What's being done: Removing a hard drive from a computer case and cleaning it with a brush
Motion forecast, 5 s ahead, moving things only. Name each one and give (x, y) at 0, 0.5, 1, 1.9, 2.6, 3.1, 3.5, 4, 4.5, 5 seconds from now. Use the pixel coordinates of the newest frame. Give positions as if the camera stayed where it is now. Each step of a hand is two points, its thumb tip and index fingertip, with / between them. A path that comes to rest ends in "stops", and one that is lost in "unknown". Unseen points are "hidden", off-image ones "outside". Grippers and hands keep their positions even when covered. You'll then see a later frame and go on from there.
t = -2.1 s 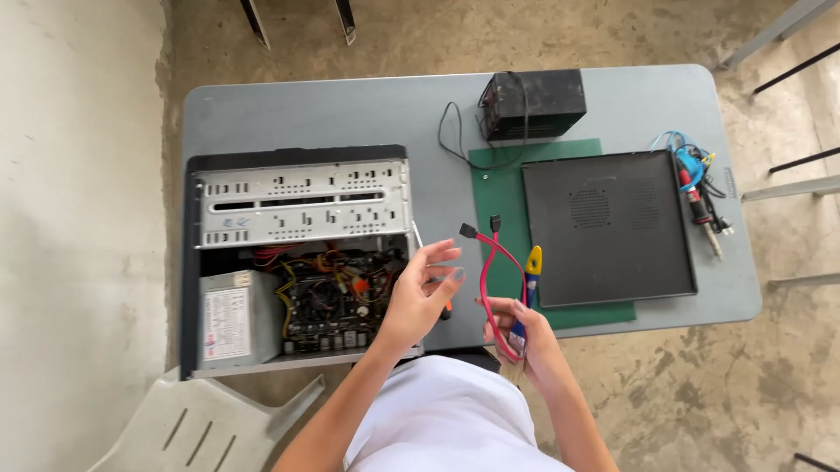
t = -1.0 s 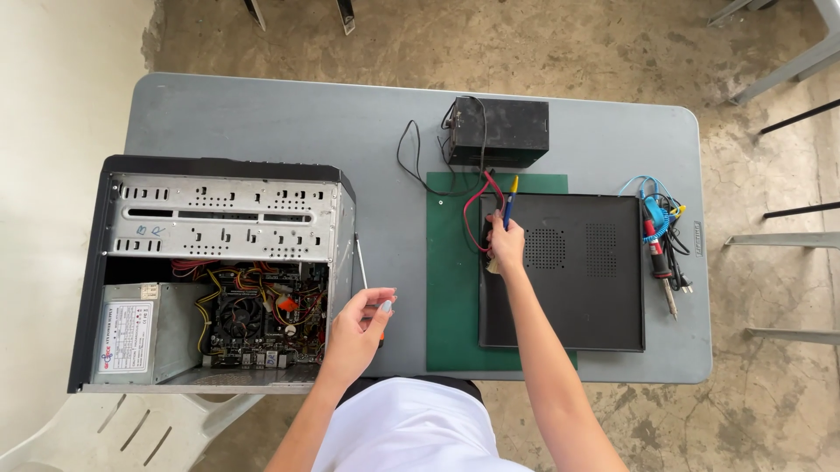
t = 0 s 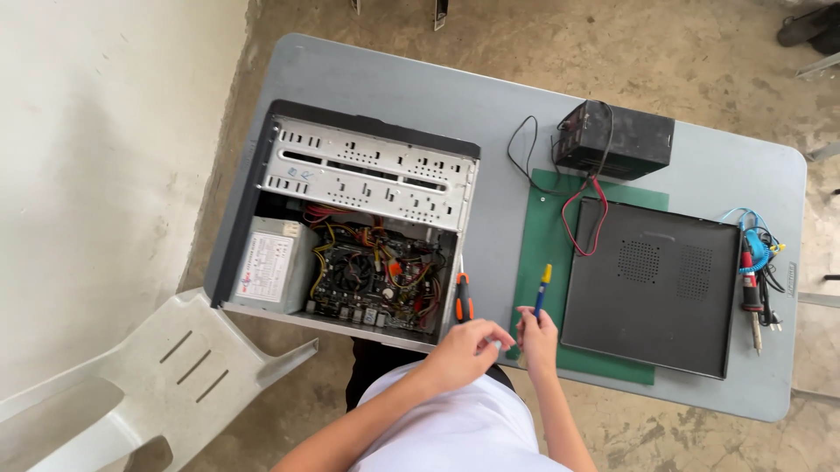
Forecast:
blue and yellow paintbrush: (535, 309) (556, 295) (534, 286) (520, 305) stops
left hand: (492, 345)/(510, 346) (452, 325)/(462, 320) (428, 285)/(442, 277) (464, 284)/(480, 278) (478, 264)/(478, 262) (477, 260)/(476, 262) (478, 257)/(476, 261) (477, 257)/(478, 261) (474, 256)/(478, 262) (474, 263)/(489, 255)
right hand: (527, 311)/(517, 312) (547, 302)/(559, 290) (542, 295)/(538, 292) (537, 265)/(545, 241) (462, 277)/(467, 285) (458, 279)/(462, 289) (454, 284)/(463, 292) (448, 291)/(462, 297) (450, 308)/(468, 307) (450, 307)/(459, 301)

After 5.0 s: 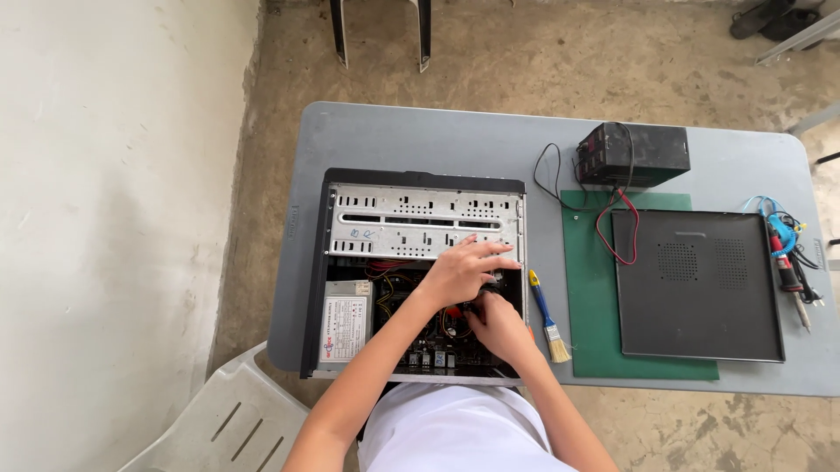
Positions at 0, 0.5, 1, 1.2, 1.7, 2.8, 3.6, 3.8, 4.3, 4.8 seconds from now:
orange and black screwdriver: (531, 334) (531, 334) (531, 334) (533, 329) (538, 316) (543, 244) (535, 237) (534, 237) (540, 209) (539, 224)
left hand: (497, 273)/(513, 267) (487, 328)/(484, 329) (445, 324)/(428, 338) (442, 318)/(431, 326) (443, 318)/(434, 320) (512, 243)/(515, 239) (508, 235)/(514, 235) (507, 236)/(513, 237) (515, 233)/(518, 234) (515, 231)/(517, 236)
right hand: (470, 315)/(478, 310) (490, 335)/(494, 328) (528, 327)/(541, 317) (522, 338)/(529, 331) (531, 335)/(545, 324) (542, 233)/(567, 209) (531, 229)/(553, 202) (530, 227)/(551, 204) (537, 202)/(551, 178) (539, 214)/(554, 190)

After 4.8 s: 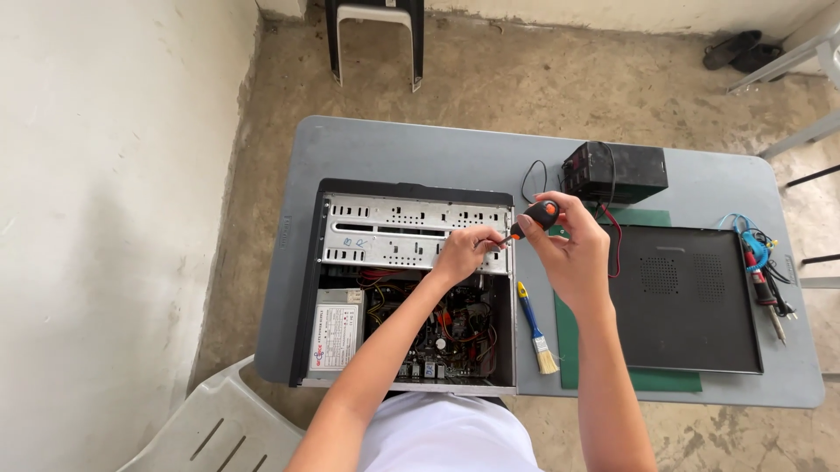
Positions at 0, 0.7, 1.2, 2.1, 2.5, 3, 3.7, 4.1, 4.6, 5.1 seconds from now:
orange and black screwdriver: (524, 227) (530, 224) (526, 222) (517, 219) (509, 228) (510, 239) (529, 237) (519, 214) (522, 210) (522, 222)
left hand: (502, 241)/(504, 245) (503, 241)/(504, 245) (502, 241)/(502, 247) (500, 244)/(505, 241) (499, 242)/(504, 242) (500, 244)/(503, 245) (510, 251)/(506, 240) (510, 246)/(500, 239) (506, 246)/(500, 238) (481, 243)/(506, 232)
right hand: (525, 220)/(538, 198) (530, 221)/(543, 198) (520, 223)/(530, 200) (525, 216)/(535, 190) (528, 226)/(507, 207) (503, 254)/(508, 226) (515, 215)/(534, 188) (501, 206)/(516, 177) (503, 205)/(520, 179) (512, 224)/(523, 197)

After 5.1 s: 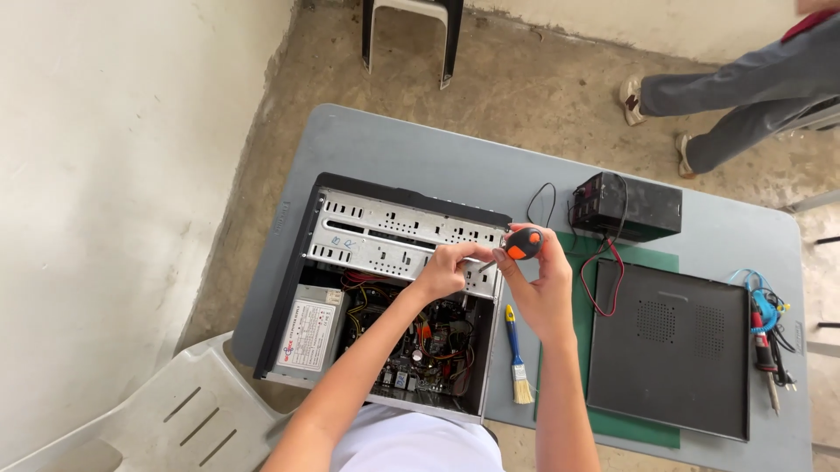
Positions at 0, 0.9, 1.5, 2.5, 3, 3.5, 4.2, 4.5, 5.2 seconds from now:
orange and black screwdriver: (508, 253) (516, 250) (518, 244) (518, 255) (523, 257) (614, 292) (532, 326) (507, 337) (507, 337)
left hand: (470, 262)/(497, 255) (489, 267)/(497, 262) (493, 270)/(490, 261) (490, 268)/(488, 262) (485, 269)/(488, 266) (491, 266)/(496, 264) (471, 283)/(474, 269) (462, 293)/(467, 284) (456, 346)/(456, 337)
right hand: (496, 253)/(513, 228) (494, 249)/(503, 232) (491, 251)/(498, 231) (487, 250)/(492, 239) (495, 248)/(494, 240) (581, 272)/(574, 270) (496, 323)/(501, 314) (522, 311)/(524, 307) (460, 346)/(461, 343)

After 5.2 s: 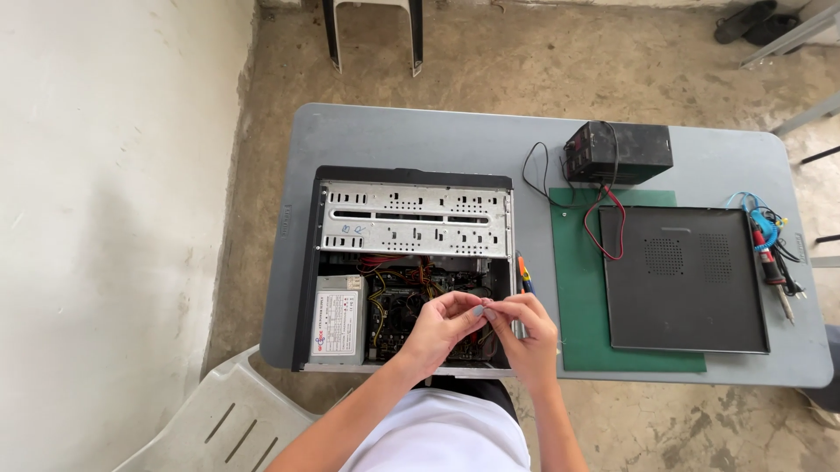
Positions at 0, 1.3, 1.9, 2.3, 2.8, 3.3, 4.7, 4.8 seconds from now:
small silver screw: (484, 304) hidden (542, 213) stops
left hand: (484, 309)/(481, 302) (417, 317)/(410, 317) (412, 323)/(411, 323) (435, 335)/(430, 330) (412, 343)/(414, 340) (407, 334)/(410, 334) (414, 332)/(415, 336) (415, 332)/(416, 336)
right hand: (488, 307)/(489, 303) (561, 229)/(563, 226) (552, 224)/(556, 211) (559, 226)/(561, 223) (470, 283)/(486, 269) (453, 279)/(465, 290) (460, 301)/(471, 313) (459, 304)/(469, 316)

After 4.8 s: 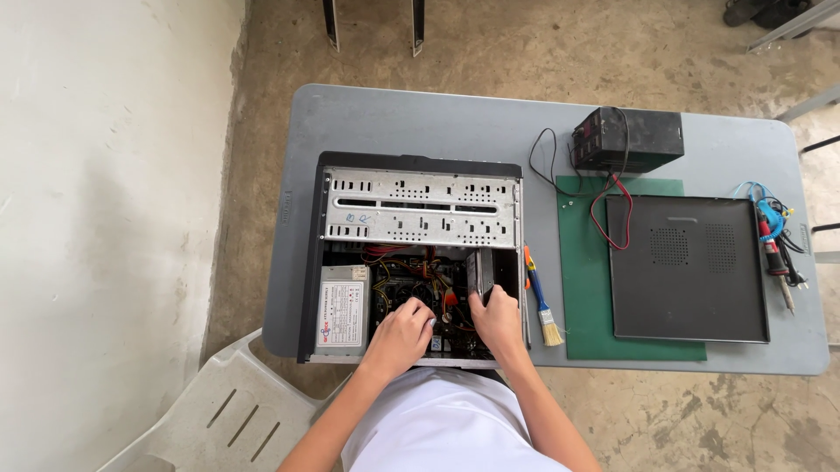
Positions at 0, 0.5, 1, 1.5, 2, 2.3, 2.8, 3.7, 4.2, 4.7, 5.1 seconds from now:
blue and yellow paintbrush: (541, 299) (541, 299) (541, 299) (541, 301) (562, 298) (609, 261) (451, 298) (458, 318) (545, 254) (523, 242) (571, 301)
silver Toshiba hard drive: (480, 274) (464, 283) (451, 297) (437, 280) (448, 281) (447, 286) (465, 302) (451, 302) (452, 315) (464, 318) (454, 303)
left hand: (430, 321)/(430, 325) (427, 276)/(432, 278) (406, 244)/(459, 252) (390, 238)/(435, 240) (409, 238)/(452, 241) (409, 238)/(454, 244) (426, 253)/(469, 271) (422, 252)/(466, 274) (419, 252)/(467, 269) (430, 254)/(478, 274) (418, 244)/(465, 258)
right hand: (474, 294)/(483, 306) (472, 309)/(476, 303) (525, 284)/(502, 305) (542, 334)/(564, 312) (548, 313)/(564, 317) (585, 272)/(592, 265) (433, 321)/(429, 312) (431, 344)/(431, 339) (475, 272)/(475, 263) (476, 255)/(473, 255) (493, 296)/(500, 296)

